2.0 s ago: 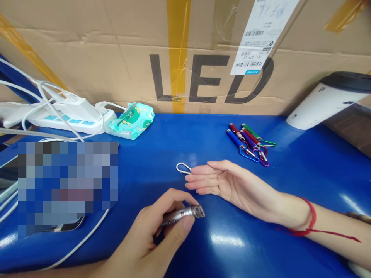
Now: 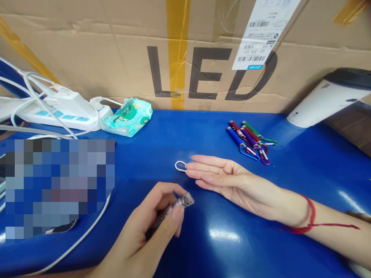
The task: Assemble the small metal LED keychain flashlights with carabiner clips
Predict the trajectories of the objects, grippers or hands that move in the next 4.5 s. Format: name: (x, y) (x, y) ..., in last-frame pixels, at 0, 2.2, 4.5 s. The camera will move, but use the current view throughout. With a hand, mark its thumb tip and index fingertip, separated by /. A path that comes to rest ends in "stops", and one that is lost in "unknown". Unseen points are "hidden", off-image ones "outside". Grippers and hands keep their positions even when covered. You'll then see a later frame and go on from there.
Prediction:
silver metal LED keychain flashlight: (174, 209) (180, 215) (191, 218)
left hand: (182, 201)/(185, 202) (195, 219)/(182, 217) (195, 224)/(195, 222)
right hand: (206, 180)/(193, 157) (188, 221)/(189, 207) unknown

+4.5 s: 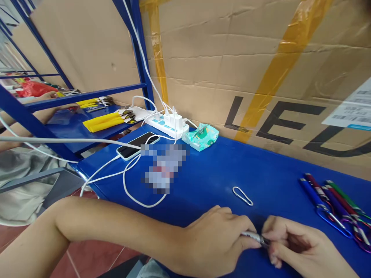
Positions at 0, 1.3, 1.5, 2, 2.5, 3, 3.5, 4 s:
silver metal LED keychain flashlight: (250, 236) (246, 227) (251, 232) (254, 240) (253, 236) (252, 240) (258, 248) (262, 248)
left hand: (256, 241)/(252, 242) (249, 230)/(256, 239) (254, 235)/(259, 245) (252, 234)/(258, 249) (247, 229)/(252, 247) (244, 236)/(263, 249) (243, 240)/(262, 252) (254, 240)/(264, 249)

